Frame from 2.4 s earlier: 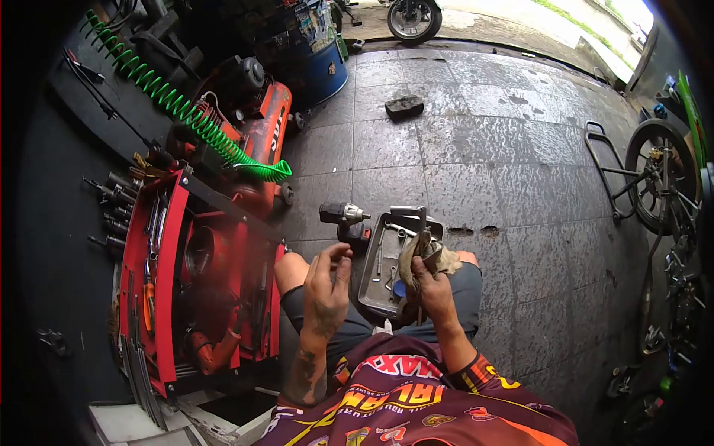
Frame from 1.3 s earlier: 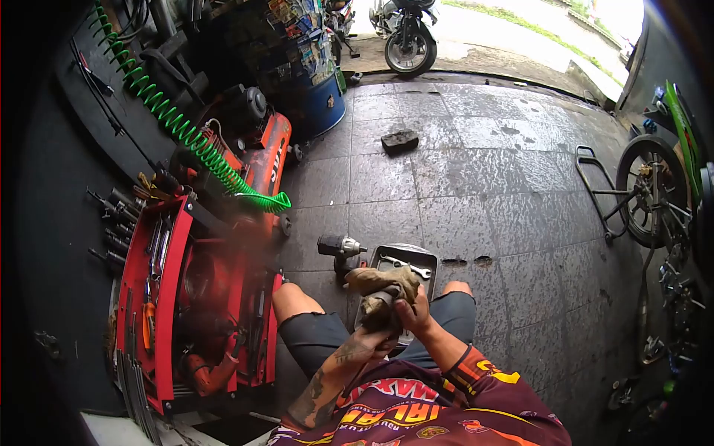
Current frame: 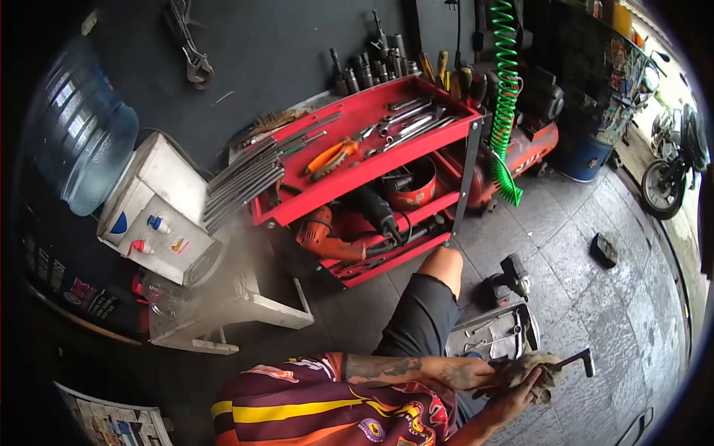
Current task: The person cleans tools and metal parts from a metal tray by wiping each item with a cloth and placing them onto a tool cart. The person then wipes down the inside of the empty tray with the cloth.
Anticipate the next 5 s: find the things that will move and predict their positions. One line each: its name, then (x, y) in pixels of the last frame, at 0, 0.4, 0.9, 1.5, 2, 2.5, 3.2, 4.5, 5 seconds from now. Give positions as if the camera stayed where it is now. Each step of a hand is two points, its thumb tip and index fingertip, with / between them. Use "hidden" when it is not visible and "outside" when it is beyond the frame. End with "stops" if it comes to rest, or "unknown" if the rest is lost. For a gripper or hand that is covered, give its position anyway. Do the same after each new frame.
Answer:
dirty brown cloth: (529, 375) (507, 367) (525, 368) (517, 392) (518, 396) (514, 396) (497, 371) (508, 347) (513, 359)
L-shaped socket wrench: (569, 360) (504, 320) (440, 167) (379, 39) (369, 76) (375, 96) (308, 129) hidden hidden
left hand: (497, 374)/(488, 379) (523, 335)/(521, 350) (445, 95)/(460, 115) (374, 10)/(365, 19) (355, 69)/(349, 60) (349, 111)/(353, 108) (423, 173)/(423, 138) (455, 344)/(464, 352) (503, 343)/(509, 354)
right hand: (527, 371)/(539, 365) (493, 365)/(494, 356) (532, 365)/(528, 357) (532, 389)/(529, 384) (529, 394)/(518, 388) (529, 392)/(516, 388) (520, 353)/(515, 349) (508, 348)/(517, 348) (499, 368)/(504, 363)

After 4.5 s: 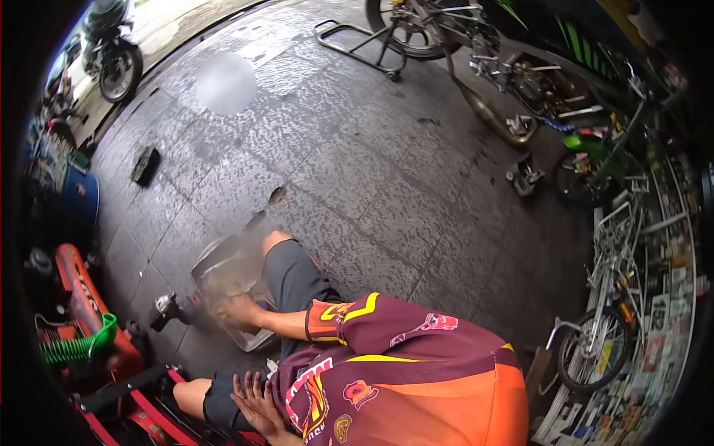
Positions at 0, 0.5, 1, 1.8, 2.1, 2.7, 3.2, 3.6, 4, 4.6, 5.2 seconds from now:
dirty brown cloth: (221, 303) (214, 321) (224, 320) (239, 268) (241, 260) (234, 271) (211, 294) (269, 245) (233, 265) (269, 264) (245, 282)
large combination wrench: (222, 265) (222, 265) (222, 265) (222, 265) (222, 265) (217, 270) (186, 297) (223, 309) (232, 309) (254, 328) (250, 324)
left hand: (228, 393)/(235, 369) (205, 340)/(217, 319) (198, 329)/(214, 305) (253, 312)/(232, 304) (255, 309)/(236, 304) (246, 389)/(242, 379) (171, 339)/(158, 319) (218, 336)/(216, 341) (248, 313)/(247, 301) (257, 364)/(260, 366) (252, 341)/(265, 350)
right hand: (221, 303)/(220, 289) (228, 335)/(225, 325) (224, 338)/(210, 310) (238, 256)/(240, 252) (240, 252)/(242, 246) (235, 273)/(235, 266) (224, 310)/(224, 295) (267, 241)/(263, 226) (222, 289)/(217, 275) (251, 279)/(248, 262) (243, 286)/(232, 270)

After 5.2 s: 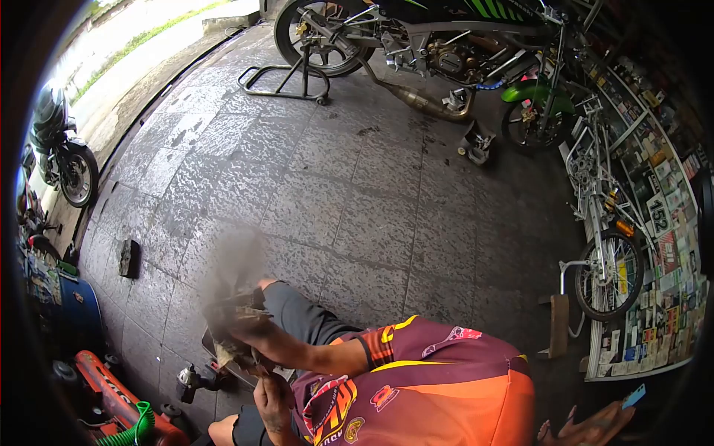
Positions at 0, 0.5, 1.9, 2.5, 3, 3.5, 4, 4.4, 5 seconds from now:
dirty brown cloth: (236, 329) (233, 316) (236, 320) (229, 287) (226, 329) (226, 326) (238, 294) (222, 354) (246, 293)
large combination wrench: (257, 366) (247, 371) (211, 410) (272, 362) (246, 362) (251, 372) (257, 356) (255, 378) (239, 360)
left hand: (262, 379)/(277, 384) (260, 378)/(270, 375) (176, 441)/(189, 431) (279, 373)/(286, 373) (257, 366)/(261, 365) (245, 380)/(265, 395) (262, 374)/(272, 375) (252, 386)/(272, 395) (251, 389)/(274, 395)
right hand: (235, 333)/(223, 323) (233, 344)/(218, 322) (238, 336)/(228, 325) (233, 307)/(226, 297) (237, 344)/(230, 333) (238, 351)/(224, 337) (238, 321)/(223, 306) (236, 350)/(221, 343) (235, 297)/(221, 294)

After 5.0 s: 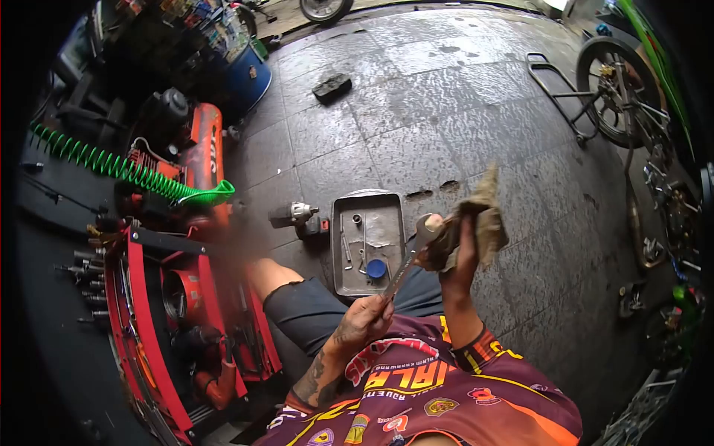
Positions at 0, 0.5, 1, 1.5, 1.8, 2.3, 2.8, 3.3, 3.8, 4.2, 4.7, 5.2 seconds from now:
dirty brown cloth: (471, 229) (373, 244) (322, 275) (379, 188) (372, 183) (403, 193) (397, 211) (429, 204) (396, 211) (350, 218) (354, 219) (369, 237)
large combination wrench: (406, 265) (356, 291) (265, 279) (304, 283) (306, 294) (193, 291) (123, 281) hidden hidden hidden hidden hidden
left hand: (379, 292)/(385, 313) (351, 295)/(367, 313) (256, 291)/(278, 277) (266, 325)/(275, 317) (255, 325)/(279, 305) (122, 306)/(134, 305) (127, 289)/(125, 290) (127, 284)/(123, 285) (112, 295)/(114, 291) (197, 377)/(198, 366) (303, 281)/(303, 272) (333, 245)/(355, 243)
right hand: (460, 221)/(448, 206) (360, 271)/(353, 266) (335, 312)/(327, 298) (357, 234)/(356, 206) (351, 219)/(354, 203) (382, 201)/(370, 210) (384, 217)/(384, 233) (411, 208)/(402, 217) (385, 215)/(394, 231) (353, 230)/(351, 207) (359, 220)/(358, 209) (382, 227)/(373, 225)

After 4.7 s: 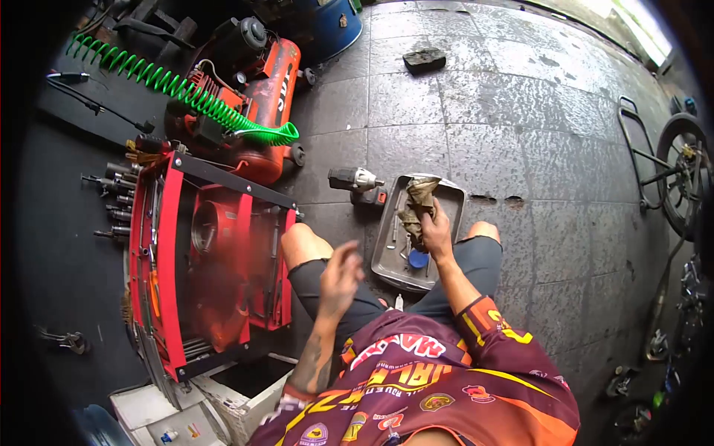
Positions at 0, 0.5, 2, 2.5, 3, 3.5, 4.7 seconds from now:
dirty brown cloth: (418, 207) (432, 235) (380, 292) (394, 294) (384, 277) (362, 297) (353, 323)
short chrome socket: hidden hidden (386, 233) (401, 248) (407, 238) (397, 212) hidden
left hand: (351, 260)/(353, 249) (395, 233)/(416, 237) (358, 230)/(374, 240) (370, 241)/(382, 256) (362, 223)/(379, 237) (313, 253)/(337, 254) (278, 283)/(307, 281)
right hand: (424, 211)/(426, 197) (448, 230)/(438, 223) (372, 300)/(374, 266) (388, 281)/(389, 273) (383, 282)/(378, 267) (358, 304)/(351, 291) (351, 324)/(344, 308)

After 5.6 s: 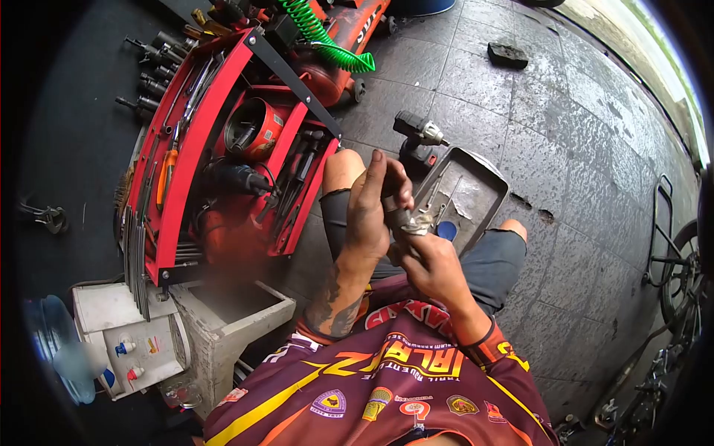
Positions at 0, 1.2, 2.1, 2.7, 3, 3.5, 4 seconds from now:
dirty brown cloth: (411, 231) (476, 210) (479, 203) (473, 216) (472, 213) (493, 190) (450, 208)
short chrome socket: (396, 214) (384, 168) (267, 89) (135, 116) hidden hidden hidden
left hand: (366, 152)/(399, 169) (374, 162)/(394, 165) (263, 90)/(284, 95) (137, 111)/(132, 119) (154, 112)/(143, 121) (108, 103)/(104, 110) (194, 255)/(192, 203)
right hand: (412, 256)/(404, 238) (503, 222)/(509, 193) (500, 199)/(494, 191) (485, 205)/(484, 202) (479, 205)/(480, 200) (489, 201)/(497, 198) (449, 226)/(463, 212)

